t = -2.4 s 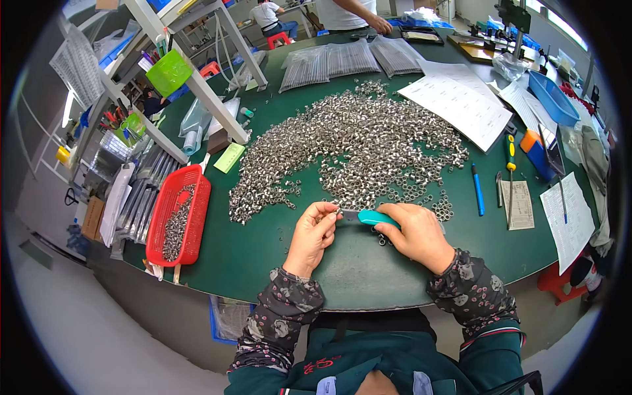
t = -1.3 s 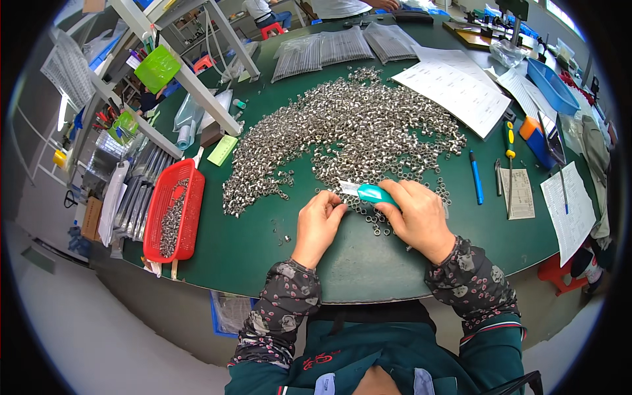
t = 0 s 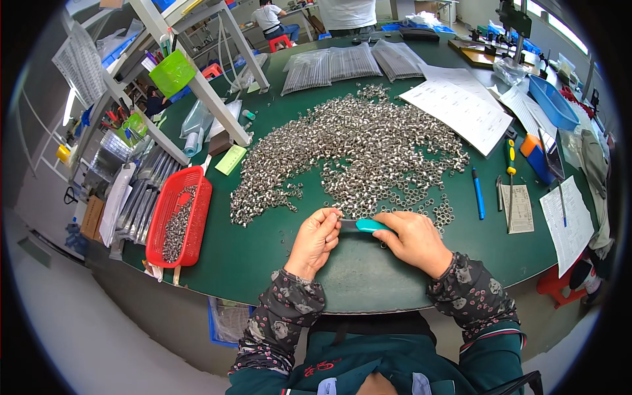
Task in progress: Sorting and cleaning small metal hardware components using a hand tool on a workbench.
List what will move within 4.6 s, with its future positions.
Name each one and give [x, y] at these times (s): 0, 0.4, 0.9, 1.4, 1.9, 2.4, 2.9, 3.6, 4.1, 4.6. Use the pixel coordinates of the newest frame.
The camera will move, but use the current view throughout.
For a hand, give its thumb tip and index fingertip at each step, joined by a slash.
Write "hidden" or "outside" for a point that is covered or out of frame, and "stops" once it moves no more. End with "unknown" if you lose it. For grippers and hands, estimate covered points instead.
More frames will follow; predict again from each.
left hand: [334, 212]/[339, 214] [334, 212]/[339, 215] [330, 211]/[339, 219] [334, 216]/[339, 226] [342, 220]/[345, 235] [334, 216]/[335, 209] [338, 216]/[336, 209] [335, 218]/[338, 212] [329, 214]/[335, 210] [327, 211]/[333, 209]
right hand: [375, 236]/[378, 223] [376, 235]/[382, 223] [377, 237]/[380, 223] [381, 238]/[381, 220] [394, 224]/[384, 212] [379, 231]/[381, 218] [377, 232]/[378, 224] [379, 232]/[382, 219] [384, 230]/[384, 208] [379, 237]/[382, 220]

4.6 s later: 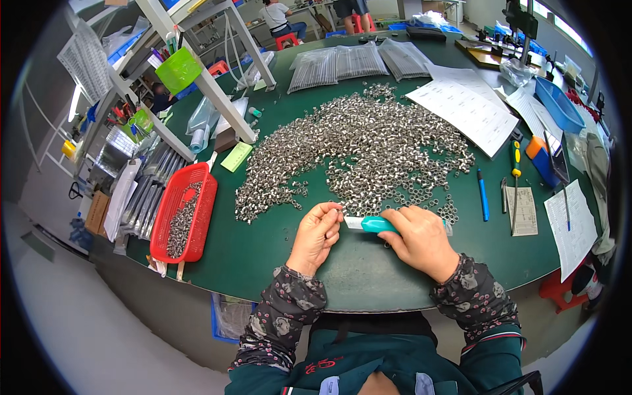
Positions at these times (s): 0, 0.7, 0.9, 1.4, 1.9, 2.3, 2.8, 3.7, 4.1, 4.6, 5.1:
teal utility knife: [383, 225] [389, 219] [387, 226] [382, 222] [382, 226] [387, 216] [384, 223] [390, 210] [390, 211] [386, 221] [382, 226]
small metal ring: [342, 209] [344, 211] [343, 210] [344, 214] [342, 214] [342, 211] [342, 211] [324, 222] hidden hidden hidden
left hand: [332, 210]/[337, 207] [333, 210]/[343, 205] [335, 210]/[339, 206] [339, 213]/[344, 210] [336, 212]/[342, 212] [335, 211]/[342, 213] [336, 213]/[339, 206] [326, 207]/[329, 206] [346, 218]/[340, 214] [333, 210]/[335, 206] [336, 212]/[342, 209]
right hand: [382, 237]/[385, 219] [384, 226]/[392, 212] [381, 235]/[386, 222] [380, 236]/[381, 214] [379, 237]/[380, 217] [386, 226]/[388, 206] [381, 234]/[383, 215] [391, 222]/[391, 199] [389, 223]/[391, 201] [383, 232]/[384, 214] [378, 237]/[378, 220]

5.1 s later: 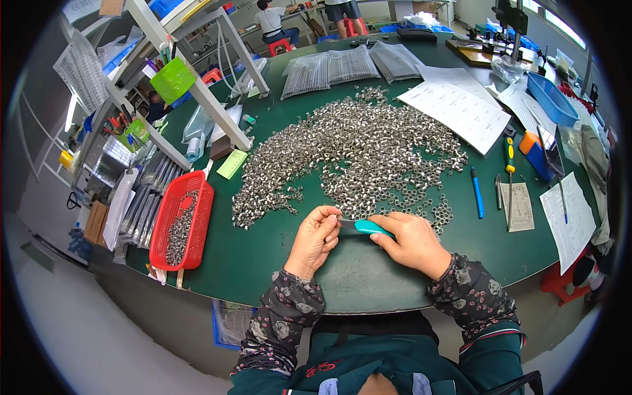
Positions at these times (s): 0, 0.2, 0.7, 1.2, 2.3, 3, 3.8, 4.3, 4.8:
right hand: [374, 239]/[373, 222] [375, 240]/[373, 223] [377, 239]/[377, 220] [376, 240]/[374, 220] [382, 233]/[378, 210] [375, 237]/[374, 221] [376, 238]/[375, 221] [381, 233]/[378, 213] [380, 245]/[370, 224]

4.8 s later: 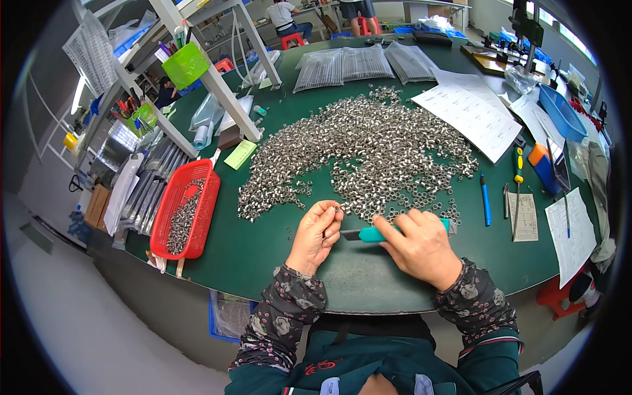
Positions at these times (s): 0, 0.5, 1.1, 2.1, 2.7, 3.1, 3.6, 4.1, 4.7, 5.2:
teal utility knife: [380, 233] [386, 227] [392, 215] [390, 223] [387, 219] [391, 220] [388, 224] [386, 220] [389, 228] [387, 226]
small metal ring: [339, 208] [343, 211] stops
left hand: [331, 208]/[337, 204] [336, 210]/[345, 205] [339, 212]/[348, 212] [339, 211]/[346, 208] [338, 210]/[346, 216] [338, 210]/[346, 207] [339, 213]/[345, 209] [343, 216]/[347, 215] [344, 216]/[347, 212] [340, 213]/[341, 209]
right hand: [388, 245]/[379, 223] [384, 238]/[389, 223] [390, 231]/[394, 213] [387, 235]/[392, 219] [388, 233]/[392, 214] [390, 231]/[394, 213] [386, 235]/[390, 219] [388, 233]/[390, 217] [387, 237]/[389, 222] [384, 235]/[391, 223]

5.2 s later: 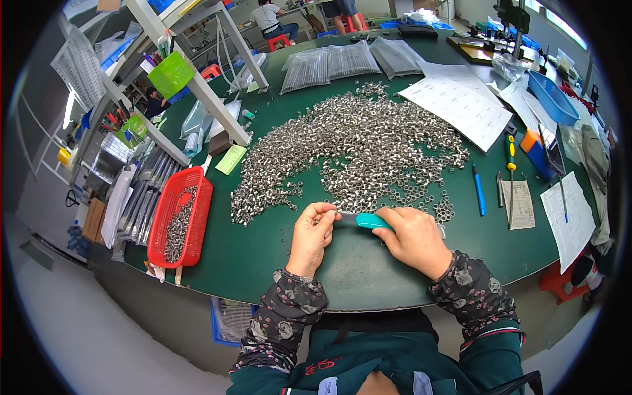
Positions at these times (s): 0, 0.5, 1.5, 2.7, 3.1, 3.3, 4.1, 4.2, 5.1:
teal utility knife: [379, 222] [376, 219] [382, 216] [396, 199] [391, 207] [384, 217] [380, 217] [387, 205] [383, 216]
left hand: [332, 212]/[333, 208] [334, 213]/[335, 211] [325, 207]/[333, 207] [366, 226]/[364, 217] [337, 209]/[340, 205] [327, 207]/[331, 203] [334, 205]/[340, 215] [332, 204]/[340, 215] [330, 204]/[338, 203]
right hand: [378, 232]/[383, 219] [377, 231]/[382, 217] [380, 228]/[384, 211] [393, 208]/[397, 191] [388, 218]/[392, 202] [381, 227]/[385, 211] [382, 225]/[385, 209] [385, 220]/[388, 203] [382, 226]/[385, 211]

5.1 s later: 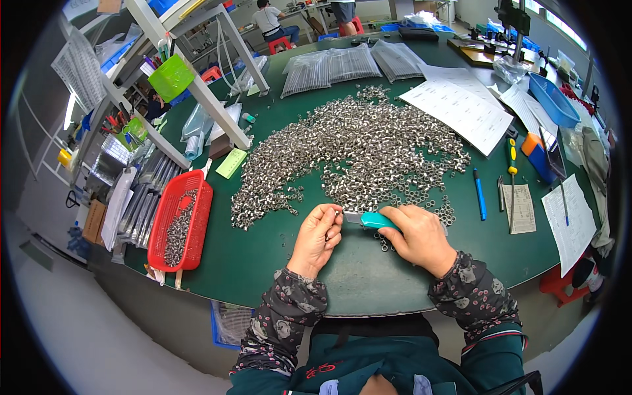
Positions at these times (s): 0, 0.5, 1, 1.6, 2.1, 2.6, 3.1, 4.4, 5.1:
right hand: [382, 232]/[385, 217] [380, 234]/[383, 218] [381, 234]/[383, 219] [380, 234]/[383, 219] [380, 234]/[383, 220] [388, 221]/[393, 205] unknown

